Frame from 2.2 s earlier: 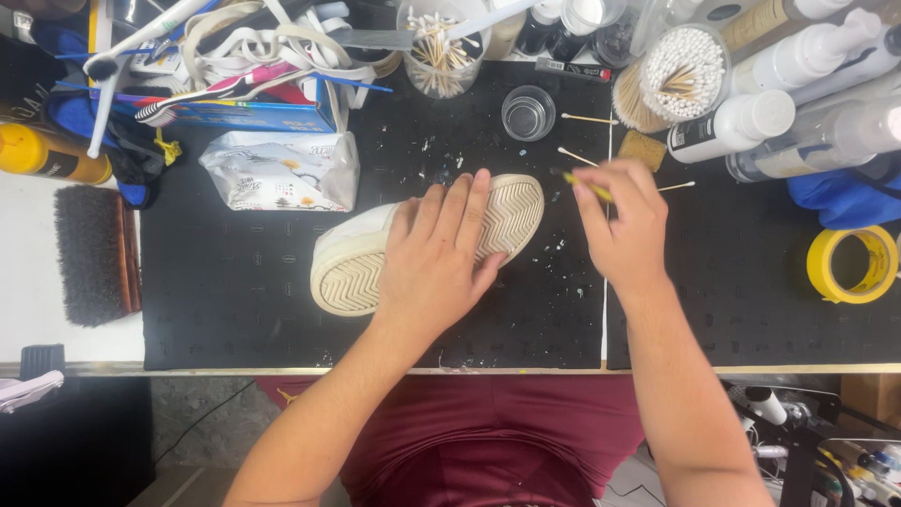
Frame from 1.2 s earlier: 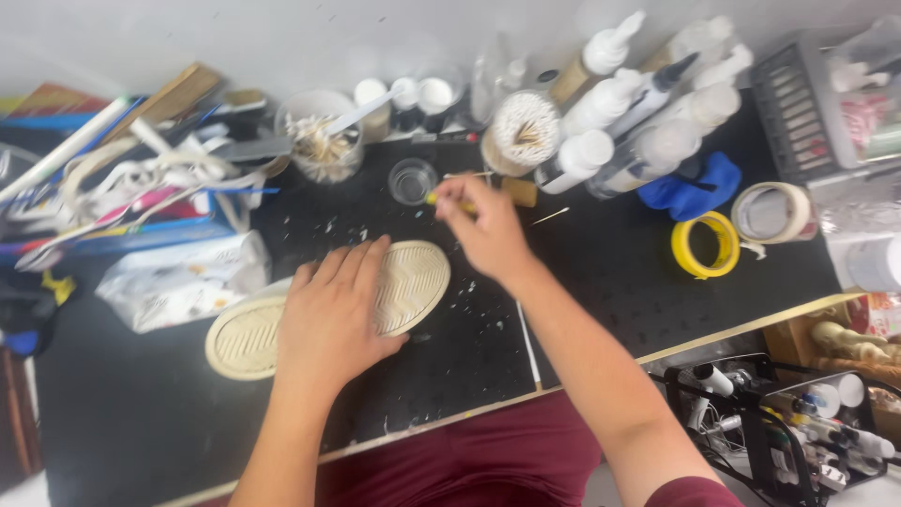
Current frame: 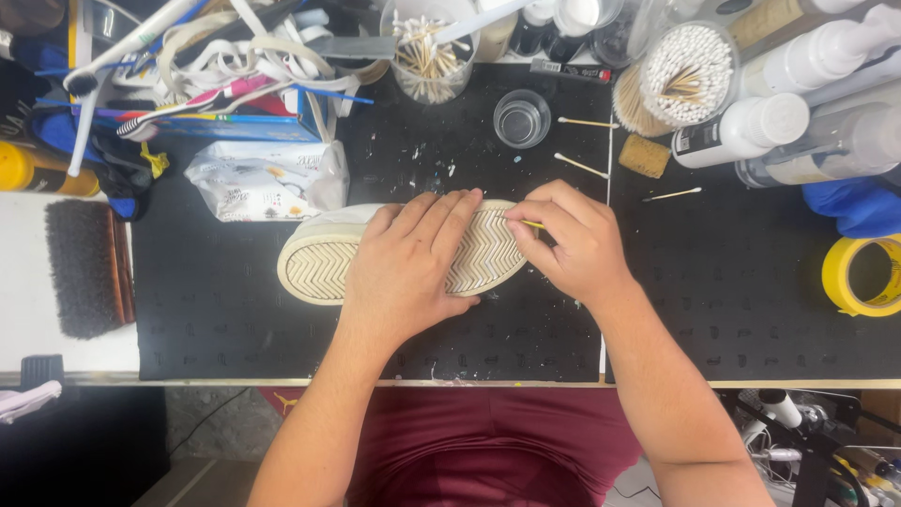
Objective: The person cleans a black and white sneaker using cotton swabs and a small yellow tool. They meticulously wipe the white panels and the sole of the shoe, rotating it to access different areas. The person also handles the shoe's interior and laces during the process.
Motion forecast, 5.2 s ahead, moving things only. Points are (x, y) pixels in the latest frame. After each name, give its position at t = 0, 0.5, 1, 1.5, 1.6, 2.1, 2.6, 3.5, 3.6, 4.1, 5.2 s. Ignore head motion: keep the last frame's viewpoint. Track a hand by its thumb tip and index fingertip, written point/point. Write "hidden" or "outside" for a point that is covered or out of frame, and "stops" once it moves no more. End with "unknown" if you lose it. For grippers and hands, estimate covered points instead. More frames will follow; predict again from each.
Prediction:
small yellow tool: (534, 224) hidden hidden hidden hidden hidden (540, 215) (520, 198) (520, 198) (530, 208) (569, 125)
left hand: (468, 303)/(474, 190) (469, 298)/(469, 192) (471, 295)/(468, 192) (472, 290)/(463, 189) (472, 291)/(462, 190) (474, 291)/(463, 190) (456, 310)/(471, 195) (484, 288)/(469, 201) (485, 288)/(470, 201) (490, 244)/(476, 194) (447, 226)/(447, 199)
right hand: (507, 224)/(514, 215) (494, 225)/(501, 220) (497, 219)/(501, 213) (493, 225)/(494, 218) (492, 223)/(494, 217) (498, 217)/(501, 208) (522, 221)/(517, 204) (503, 219)/(494, 213) (502, 220)/(495, 213) (508, 215)/(508, 202) (559, 127)/(574, 112)

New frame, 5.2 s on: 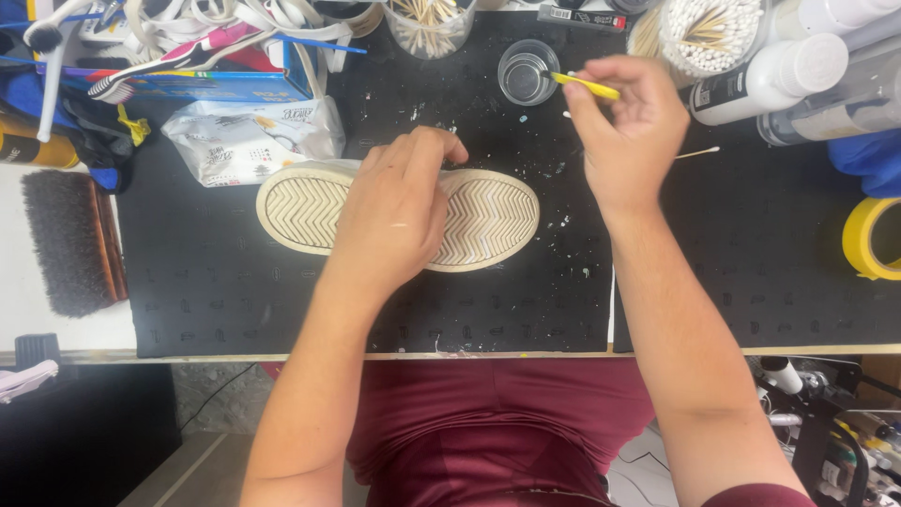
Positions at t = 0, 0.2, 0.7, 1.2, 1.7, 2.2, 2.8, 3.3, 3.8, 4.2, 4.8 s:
small yellow tool: (583, 85) (567, 85) (583, 86) (541, 170) (537, 175) (538, 176) (531, 181) stops
left hand: (452, 193)/(453, 163) (460, 277)/(454, 203) (456, 273)/(445, 196) (485, 251)/(453, 162) (419, 145)/(396, 160) (469, 277)/(454, 208) (458, 251)/(453, 203) (459, 251)/(455, 195) stops
right hand: (572, 87)/(589, 70) (550, 85)/(552, 71) (579, 86)/(574, 72) (521, 174)/(517, 163) (515, 178)/(508, 169) (507, 180)/(503, 171) (501, 179)/(502, 170) (499, 188)/(500, 180) (502, 190)/(499, 178) (508, 194)/(502, 182) (510, 188)/(508, 181)

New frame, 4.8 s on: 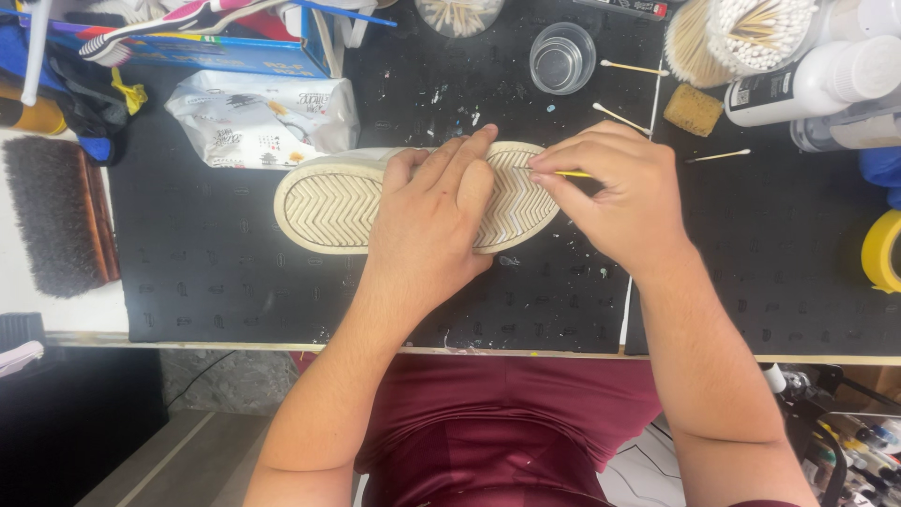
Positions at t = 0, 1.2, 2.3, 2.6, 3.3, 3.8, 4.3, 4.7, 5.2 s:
small yellow tool: (566, 173) hidden hidden hidden hidden hidden (596, 151) stops
left hand: (479, 239)/(484, 172) (481, 235)/(487, 163) (485, 236)/(487, 159) (484, 235)/(488, 160) (485, 236)/(488, 159) (483, 242)/(487, 152) (487, 243)/(488, 136) (486, 239)/(490, 147) (484, 239)/(488, 147)

